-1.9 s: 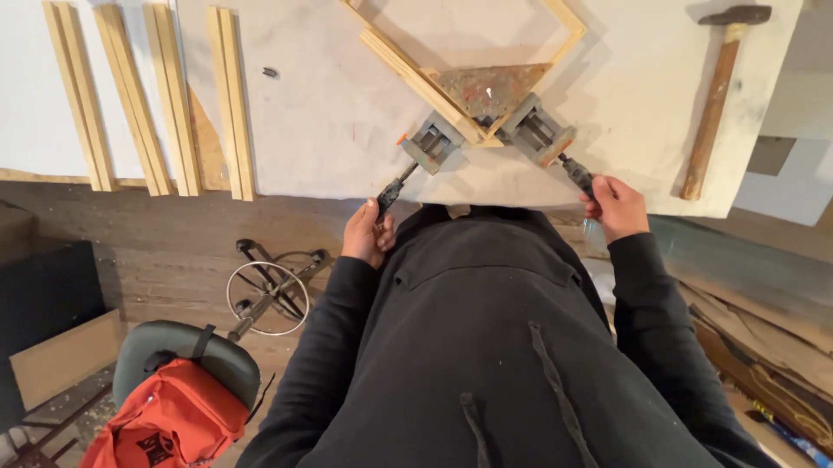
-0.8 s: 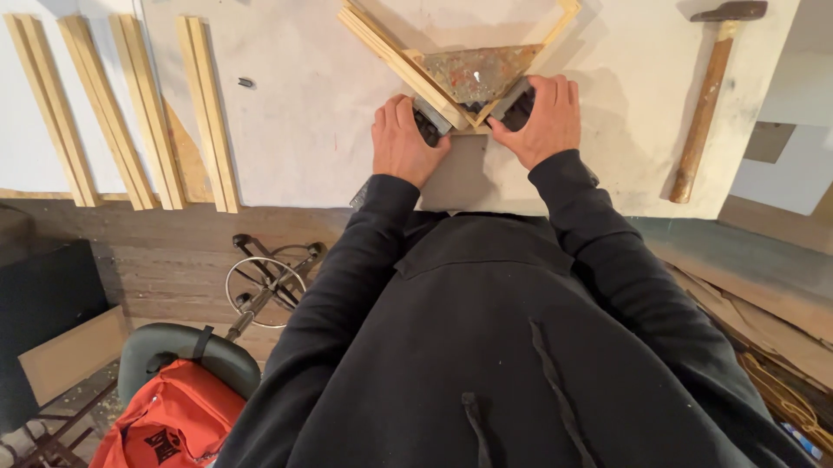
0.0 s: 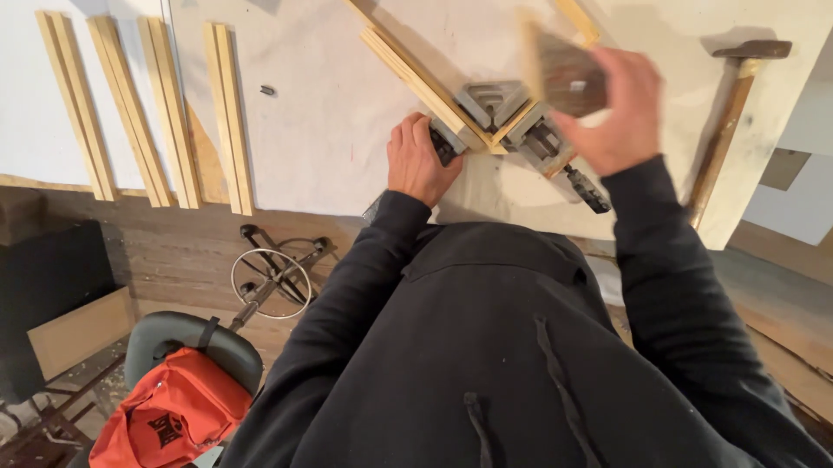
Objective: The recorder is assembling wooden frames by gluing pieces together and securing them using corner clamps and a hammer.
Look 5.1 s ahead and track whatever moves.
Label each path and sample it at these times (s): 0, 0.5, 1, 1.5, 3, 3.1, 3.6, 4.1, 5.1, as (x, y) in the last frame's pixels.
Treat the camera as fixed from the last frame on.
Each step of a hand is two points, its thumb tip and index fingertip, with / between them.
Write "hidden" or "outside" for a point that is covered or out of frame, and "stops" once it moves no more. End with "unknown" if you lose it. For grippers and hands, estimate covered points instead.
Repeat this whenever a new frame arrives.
rectangular wooden frame: (471, 32) (460, 43) (477, 23) (576, 38) (319, 61) (339, 76) (416, 80) (510, 81) (419, 8)
triangular speckled wood block: (568, 75) (634, 90) (686, 135) stops
gray metal corner clamp: (495, 120) (492, 139) stops
left hand: (456, 158)/(428, 120) (465, 146)/(453, 88) (476, 119)/(477, 95) outside (183, 101)/(205, 70) (210, 111)/(234, 85) (310, 91)/(331, 73) (403, 91)/(420, 65) (499, 175)/(510, 134)
right hand: (556, 121)/(591, 60) (627, 98)/(655, 71) (573, 93)/(560, 66) outside (645, 157)/(671, 123) (632, 167)/(665, 126) (642, 156)/(664, 118) (661, 156)/(685, 106) (591, 130)/(702, 28)

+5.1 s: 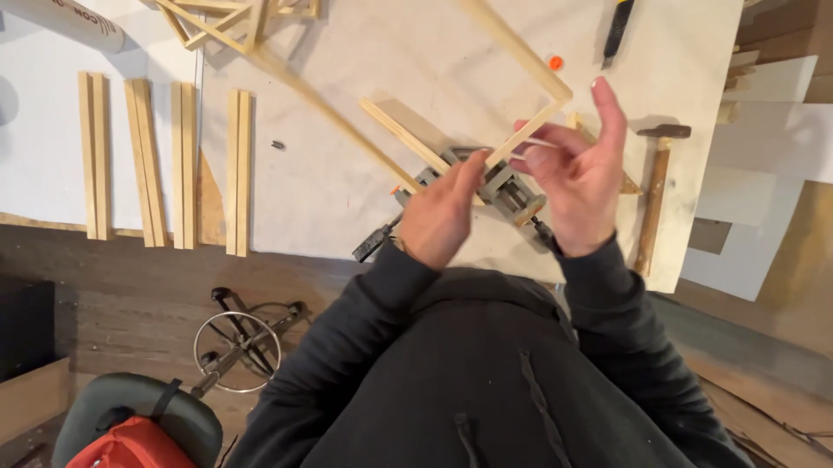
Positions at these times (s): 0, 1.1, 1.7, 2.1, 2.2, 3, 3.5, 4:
rectangular wooden frame: (410, 72) (431, 128) (407, 157) (408, 155) (410, 153) (388, 152) stops
left hand: (474, 186)/(481, 153) (454, 222)/(448, 208) (465, 258)/(453, 255) (445, 247)/(456, 248) (445, 245)/(457, 246) (437, 230)/(444, 197) stops
right hand: (539, 140)/(605, 78) (522, 142)/(575, 76) (511, 160)/(563, 86) (512, 166)/(553, 85) (532, 164)/(578, 90) (515, 273)/(495, 223) (510, 255)/(490, 219) (515, 256)/(506, 235)

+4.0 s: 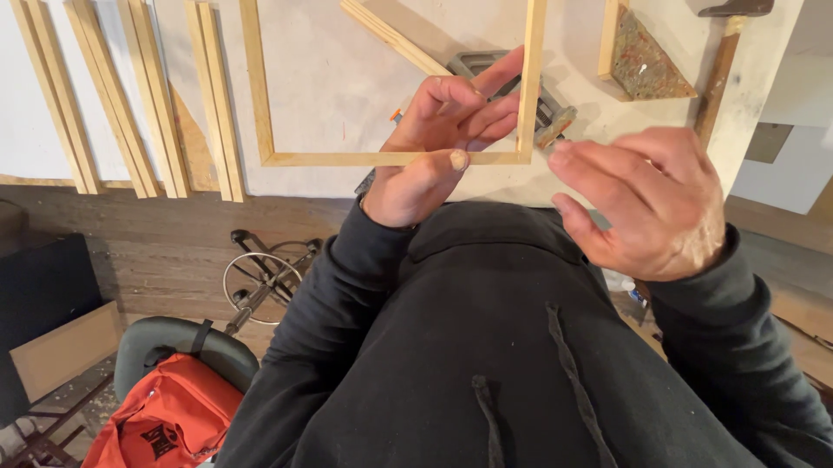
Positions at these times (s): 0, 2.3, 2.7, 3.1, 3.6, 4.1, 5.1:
rectangular wooden frame: (396, 58) (723, 205) (775, 116) (744, 84) (720, 63) (549, 60) (354, 65)
left hand: (459, 161)/(468, 115) (561, 339)/(587, 323) (622, 105)/(587, 36) (556, 66)/(540, 54) (515, 40)/(524, 10) (336, 74)/(356, 19) (282, 161)/(267, 73)

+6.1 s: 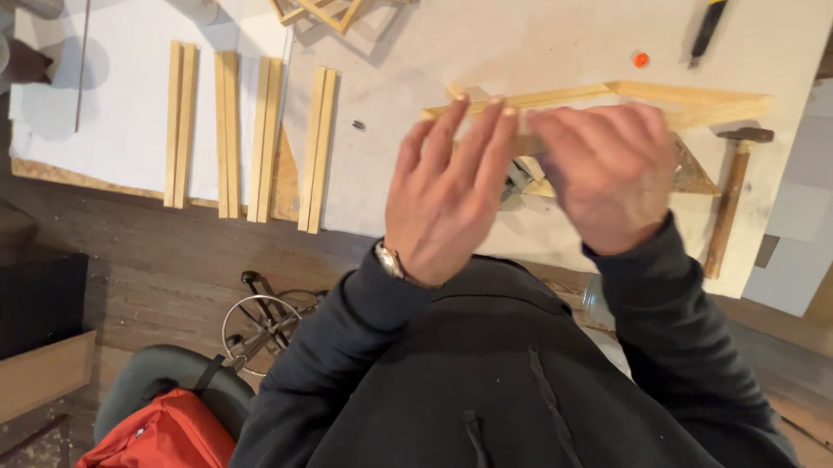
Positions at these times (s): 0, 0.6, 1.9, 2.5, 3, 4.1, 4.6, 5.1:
rectangular wooden frame: (592, 110) (503, 123) (496, 101) (515, 114) (505, 95) (466, 153) (487, 153) (485, 152)
left hand: (485, 160)/(495, 114) (444, 143)/(456, 115) (411, 136)/(418, 111) (418, 145)/(429, 119) (447, 148)/(448, 115) (447, 199)/(453, 166) (460, 210)/(468, 171) (460, 210)/(467, 170)
right hand: (545, 131)/(539, 109) (543, 154)/(569, 103) (757, 174)/(764, 97) (641, 153)/(732, 79) unknown

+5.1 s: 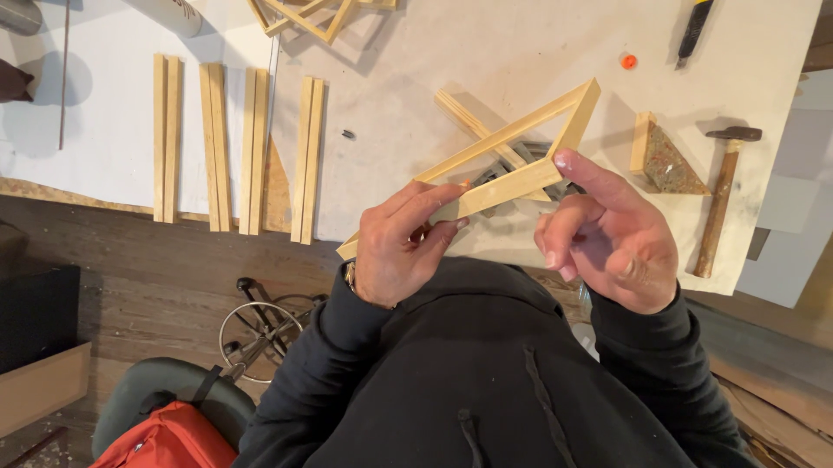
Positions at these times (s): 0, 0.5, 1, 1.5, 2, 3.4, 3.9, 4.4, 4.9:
rectangular wooden frame: (482, 166) (478, 165) (472, 165) (473, 167) (467, 169) (515, 169) (392, 109) (329, 45) (334, 69)
left hand: (457, 224)/(464, 184) (456, 226)/(464, 188) (454, 228)/(463, 192) (449, 229)/(458, 190) (447, 231)/(461, 194) (440, 216)/(407, 155) (392, 198)/(376, 168) (351, 130)/(339, 93) (359, 128)/(357, 88)
right hand: (631, 265)/(563, 157) (567, 271)/(573, 155) (551, 273)/(569, 154) (554, 276)/(569, 160) (541, 204)/(676, 124) (549, 161)/(617, 92) (545, 170)/(618, 112) (454, 206)/(477, 159) (456, 192)/(489, 164)

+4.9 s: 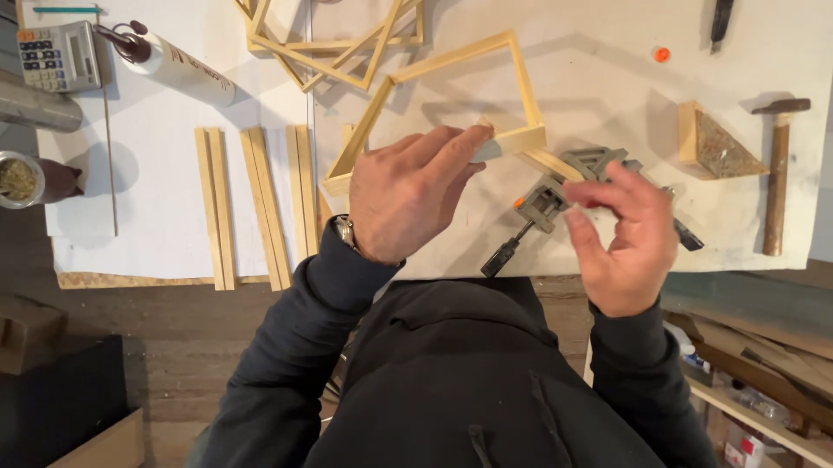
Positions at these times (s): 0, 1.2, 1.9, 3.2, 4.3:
rectangular wooden frame: (440, 110) (353, 12) (334, 60) stops
bundle of L-shaped wooden strips: (351, 138) (351, 138) (351, 138) (416, 273) outside
left hand: (480, 165)/(485, 127) (399, 71)/(398, 71) (371, 105)/(359, 73) (394, 277)/(370, 274) (673, 292)/(744, 270)
right hand: (570, 212)/(605, 180) (479, 257)/(480, 235) (477, 247)/(482, 226) (632, 273)/(618, 270) outside/(779, 246)

